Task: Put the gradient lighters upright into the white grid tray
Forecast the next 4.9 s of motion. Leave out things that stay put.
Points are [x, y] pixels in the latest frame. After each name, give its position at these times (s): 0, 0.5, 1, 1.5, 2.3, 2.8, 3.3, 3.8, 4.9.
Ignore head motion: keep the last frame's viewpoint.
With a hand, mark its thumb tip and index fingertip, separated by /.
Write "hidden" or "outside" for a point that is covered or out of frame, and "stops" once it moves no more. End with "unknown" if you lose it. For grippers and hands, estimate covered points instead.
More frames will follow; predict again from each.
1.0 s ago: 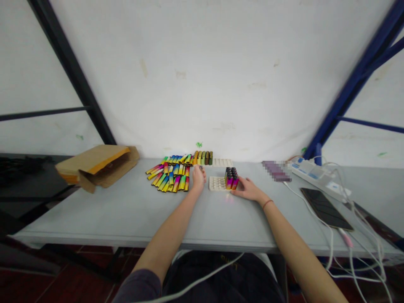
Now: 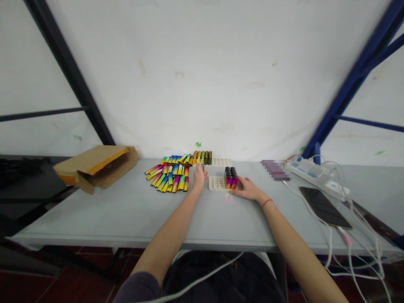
olive-gold gradient lighter: [204, 170] [217, 172] [221, 173] stops
red-yellow gradient lighter: [186, 183] [186, 183] [186, 183] [186, 183] [188, 182] [194, 178] [200, 175] [206, 171] [202, 170]
left hand: [201, 162]/[204, 167] [221, 171]/[220, 169] [221, 173]/[222, 168] [214, 172]/[216, 164] [210, 179]/[207, 177] [208, 177]/[207, 175] [199, 176]/[201, 174] [203, 162]/[204, 164] [199, 163]/[203, 168]

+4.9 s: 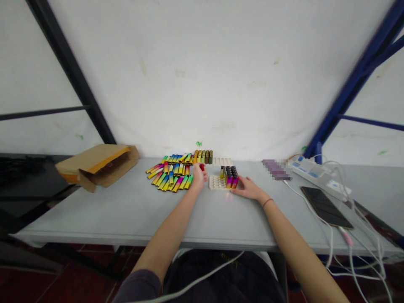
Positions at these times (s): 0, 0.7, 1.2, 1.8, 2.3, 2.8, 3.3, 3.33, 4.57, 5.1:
red-yellow gradient lighter: [203, 169] [202, 170] [205, 171] [221, 174] stops
green-yellow gradient lighter: [188, 182] [188, 182] [188, 182] [188, 182] [188, 182] [188, 182] [193, 181] [194, 181] [201, 170] [202, 170]
left hand: [200, 162]/[204, 167] [200, 165]/[202, 169] [201, 160]/[205, 166] [223, 172]/[224, 169] [222, 172]/[224, 169] [215, 170]/[220, 166] [195, 178]/[192, 178] [196, 178]/[193, 178] [199, 161]/[203, 170] [198, 164]/[203, 169]

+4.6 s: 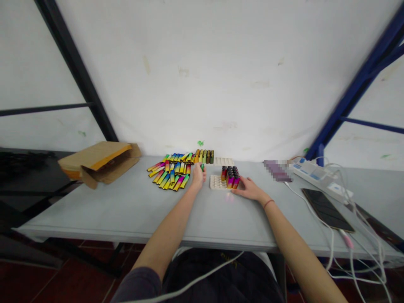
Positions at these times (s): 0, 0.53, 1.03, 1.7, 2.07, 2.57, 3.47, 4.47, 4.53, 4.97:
green-yellow gradient lighter: [203, 169] [203, 170] [207, 170] [223, 177] stops
left hand: [200, 161]/[204, 169] [200, 163]/[205, 168] [210, 160]/[211, 163] [226, 173]/[227, 171] [225, 173]/[226, 168] [179, 168]/[175, 168] [205, 160]/[203, 161] unknown

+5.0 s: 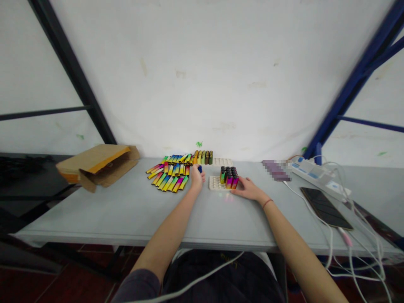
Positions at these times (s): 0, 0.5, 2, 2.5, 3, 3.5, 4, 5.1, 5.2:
blue-yellow gradient lighter: hidden [206, 170] [223, 179] stops
green-yellow gradient lighter: [184, 183] [184, 183] [188, 180] [193, 182] [196, 179] [167, 158] hidden hidden hidden
magenta-yellow gradient lighter: [177, 184] [177, 184] [182, 180] [186, 180] [189, 179] hidden hidden hidden hidden

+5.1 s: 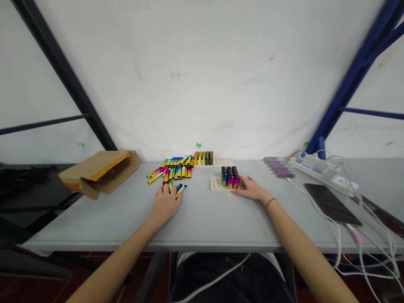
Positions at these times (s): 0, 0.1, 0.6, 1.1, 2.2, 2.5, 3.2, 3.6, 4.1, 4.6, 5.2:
white grid tray: [224, 183] [224, 183] [224, 183] [224, 183] [224, 183] [224, 183] [224, 183] [224, 183] [226, 183] [230, 182] [233, 183]
silver-yellow gradient lighter: [181, 191] [186, 191] [197, 181] [204, 175] [205, 176] [206, 175] [223, 180] [224, 181] [226, 181] [230, 179] [234, 182]
blue-yellow gradient lighter: hidden hidden hidden hidden [190, 182] [190, 182] [190, 182] [190, 182] [193, 180] [196, 178] [208, 171]
left hand: [180, 193]/[175, 190] [185, 193]/[181, 188] [197, 183]/[195, 177] [205, 177]/[203, 177] [203, 169]/[206, 176] [202, 169]/[206, 176] [225, 177]/[225, 175] [225, 181]/[225, 175] [206, 171]/[206, 169] [198, 180]/[198, 177] [209, 169]/[211, 174]

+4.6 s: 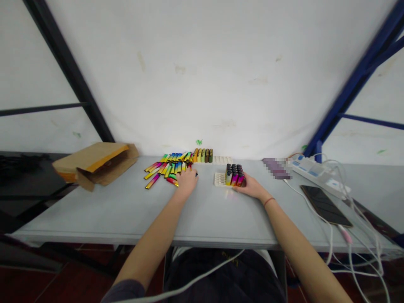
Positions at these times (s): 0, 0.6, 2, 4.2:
blue-yellow gradient lighter: [195, 174] [207, 168] [201, 172] [224, 171]
left hand: [197, 177]/[196, 174] [208, 166]/[210, 171] [198, 167]/[203, 173] [191, 181]/[194, 181]

